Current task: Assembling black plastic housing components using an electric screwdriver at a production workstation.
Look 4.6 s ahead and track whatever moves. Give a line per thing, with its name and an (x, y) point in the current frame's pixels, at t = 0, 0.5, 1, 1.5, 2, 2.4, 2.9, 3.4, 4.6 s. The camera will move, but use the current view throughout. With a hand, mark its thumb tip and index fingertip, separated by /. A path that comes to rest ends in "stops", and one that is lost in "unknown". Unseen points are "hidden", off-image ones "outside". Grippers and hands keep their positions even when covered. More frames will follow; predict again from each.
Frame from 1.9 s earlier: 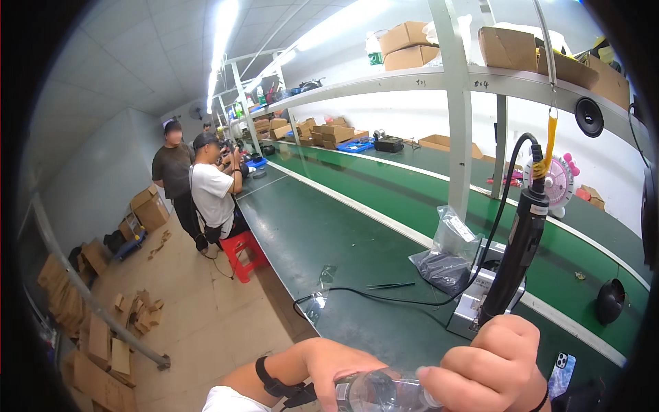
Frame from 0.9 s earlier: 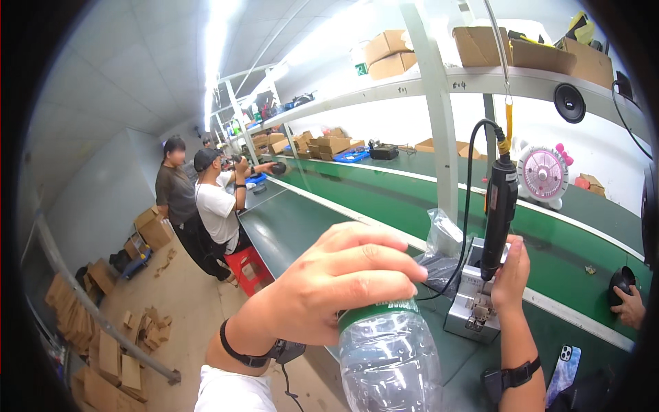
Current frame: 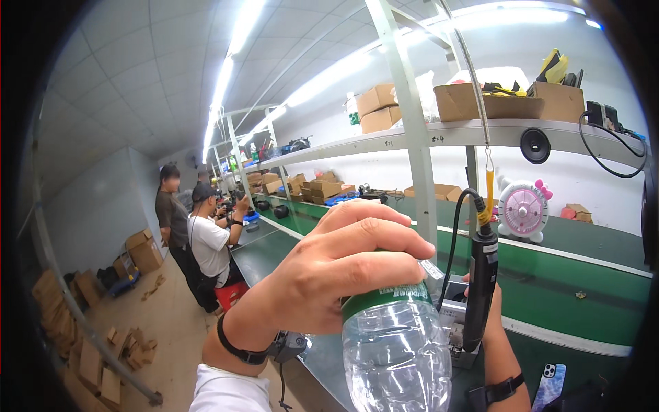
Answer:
clear water bottle with green label: (391, 335) (398, 334) (400, 351) (388, 373) (380, 397) (388, 368) (407, 349) (412, 337) (374, 95)
white bottle cap: hidden hidden (477, 281) (456, 336) (432, 384) (441, 348) (458, 334) (487, 316) (365, 62)
left hand: (401, 295)/(424, 272) (405, 297)/(430, 270) (406, 328)/(424, 288) (367, 406)/(398, 353) outside/(388, 393) (365, 405)/(386, 358) (391, 386)/(399, 329) (382, 369)/(390, 315) (390, 115)/(367, 122)
right hand: (477, 272)/(469, 279) (470, 278)/(466, 281) (486, 264)/(470, 276) (432, 372)/(461, 309) outside/(414, 369) (411, 361)/(452, 350) (456, 312)/(479, 332) (479, 293)/(498, 321) (469, 294)/(478, 298)

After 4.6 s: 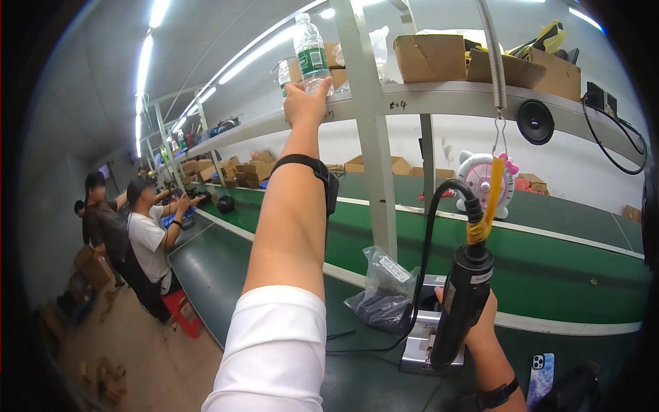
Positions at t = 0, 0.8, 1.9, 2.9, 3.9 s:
clear water bottle with green label: (311, 57) (317, 87) stops
left hand: (331, 79)/(301, 91) (399, 306)/(409, 301) (416, 333)/(405, 319) (419, 333)/(411, 323) (419, 332)/(410, 325)
right hand: (443, 294)/(454, 297) (431, 302)/(447, 276) (430, 295)/(441, 269) (441, 282)/(453, 269) (438, 285)/(452, 270)

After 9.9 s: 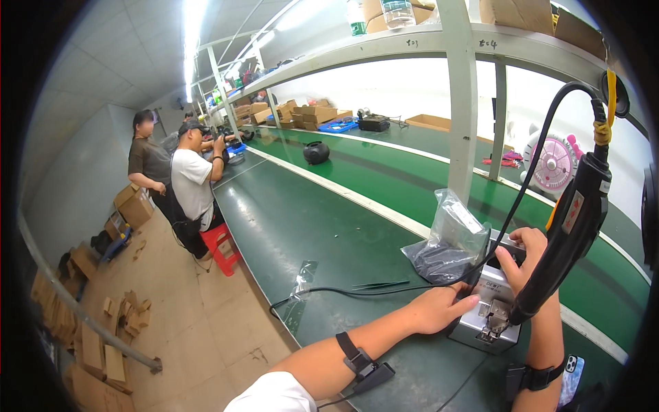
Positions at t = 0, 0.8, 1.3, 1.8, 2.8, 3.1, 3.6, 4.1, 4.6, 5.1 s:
left hand: (476, 298)/(467, 289) (476, 298)/(466, 288) (475, 298)/(464, 289) (477, 297)/(465, 288) (450, 289)/(453, 286) (459, 290)/(455, 285) (475, 304)/(468, 291) (480, 299)/(467, 285) stops
right hand: (504, 252)/(517, 242) (503, 252)/(516, 241) (503, 252)/(516, 242) (503, 249)/(518, 236) (591, 358)/(602, 352) (551, 378)/(576, 371) (557, 380)/(591, 363) (560, 376)/(588, 366) (559, 377)/(587, 366) (558, 378)/(594, 361)

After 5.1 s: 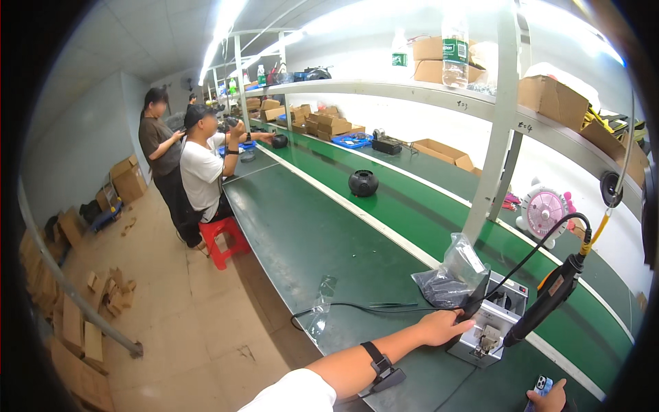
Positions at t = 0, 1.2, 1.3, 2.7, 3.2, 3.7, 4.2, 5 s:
left hand: (472, 323)/(460, 311) (383, 348)/(374, 334) (384, 350)/(376, 337) (373, 363)/(362, 359) (370, 350)/(360, 346) (368, 350)/(357, 344) (369, 349)/(358, 346) (374, 352)/(361, 347)
right hand: (529, 395)/(560, 384) (523, 394)/(549, 383) (525, 393)/(548, 386) (514, 397)/(539, 390) (512, 392)/(533, 382) stops

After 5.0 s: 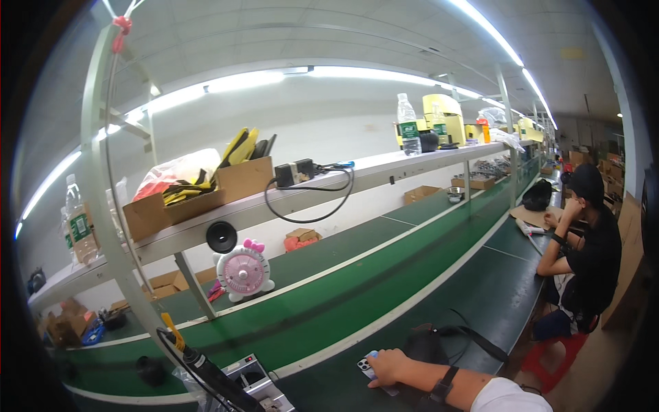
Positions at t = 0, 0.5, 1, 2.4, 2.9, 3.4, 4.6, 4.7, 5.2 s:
round black plastic housing: (428, 142) (428, 142) (428, 142) hidden hidden hidden (408, 132) (411, 133) (435, 135)
right hand: (369, 386)/(374, 363) (428, 251)/(432, 234) (427, 155)/(433, 142) unknown

